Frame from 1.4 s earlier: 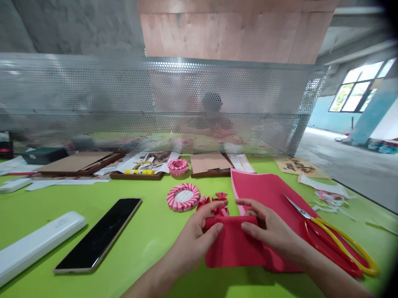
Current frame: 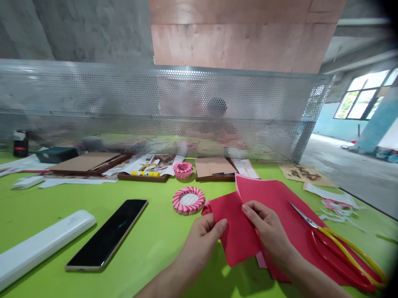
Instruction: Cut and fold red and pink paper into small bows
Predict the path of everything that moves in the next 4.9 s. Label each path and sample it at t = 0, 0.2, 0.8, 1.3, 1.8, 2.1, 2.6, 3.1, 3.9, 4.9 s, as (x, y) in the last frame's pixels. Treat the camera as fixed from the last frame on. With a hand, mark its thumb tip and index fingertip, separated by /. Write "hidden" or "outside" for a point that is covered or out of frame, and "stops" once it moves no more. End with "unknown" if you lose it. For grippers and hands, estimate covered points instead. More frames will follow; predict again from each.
folded red paper: (235, 228) (235, 231) (232, 223) (242, 284) (257, 286) (259, 288) (266, 284) (252, 285) (242, 250) (238, 205)
left hand: (231, 219)/(236, 226) (233, 221)/(238, 223) (229, 217)/(234, 220) (253, 265)/(239, 281) (249, 282)/(241, 293) (247, 288)/(237, 297) (239, 253)/(226, 271) (245, 291)/(229, 297) (234, 229)/(230, 243) (230, 216)/(235, 210)
right hand: (244, 207)/(242, 214) (242, 213)/(241, 220) (242, 215)/(243, 229) (257, 282)/(266, 285) (269, 293)/(279, 294) outside/(285, 297) (282, 294)/(291, 290) (262, 295)/(272, 297) (255, 211)/(245, 205) (256, 207)/(258, 211)

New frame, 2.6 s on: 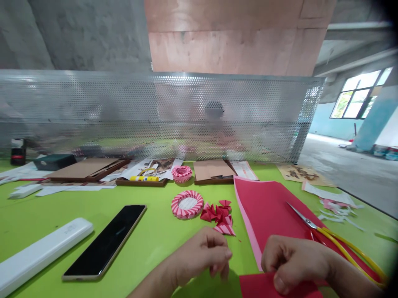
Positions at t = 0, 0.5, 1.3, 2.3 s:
folded red paper: (264, 287) (250, 290) (240, 254) (235, 209)
left hand: (236, 256)/(224, 276) (243, 296)/outside (232, 233)/(228, 247) (227, 219)/(232, 213)
right hand: (280, 297)/(288, 293) outside (252, 213)/(243, 208) (253, 209)/(255, 214)

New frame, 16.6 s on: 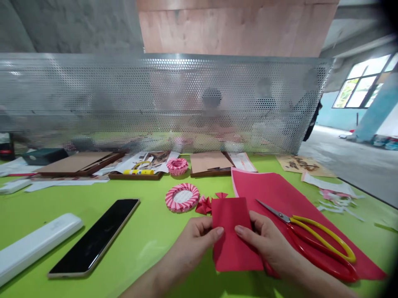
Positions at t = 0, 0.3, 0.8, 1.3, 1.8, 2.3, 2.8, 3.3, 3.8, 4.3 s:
folded red paper: (234, 234) (234, 232) (238, 237) (242, 247) (244, 247) (245, 250) (245, 253) (242, 252) (234, 238) (233, 228)
left hand: (228, 230)/(235, 230) (225, 228)/(234, 230) (224, 229)/(228, 214) (222, 233)/(226, 234) (226, 236)/(231, 230) (227, 233)/(232, 234) (226, 238)/(230, 238) (220, 239)/(229, 231) (226, 232)/(228, 208) (229, 230)/(223, 204)
right hand: (236, 227)/(228, 217) (241, 226)/(230, 212) (248, 227)/(240, 215) (255, 236)/(251, 239) (249, 228)/(244, 225) (254, 233)/(250, 237) (257, 237)/(252, 246) (259, 236)/(249, 250) (258, 229)/(239, 216) (240, 224)/(237, 229)

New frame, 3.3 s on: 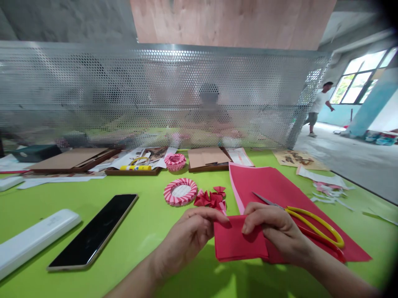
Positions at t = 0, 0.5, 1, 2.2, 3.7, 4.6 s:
folded red paper: (239, 240) (231, 228) (230, 218) (223, 219) (222, 220) (220, 211)
left hand: (218, 229)/(226, 221) (224, 222)/(225, 200) (227, 220)/(221, 196) (226, 220)/(232, 217) (228, 220)/(225, 224) (216, 210)/(214, 219)
right hand: (255, 226)/(246, 238) (254, 218)/(237, 207) (237, 214)/(234, 220) (231, 227)/(224, 224) (229, 224)/(241, 240) (241, 209)/(248, 227)

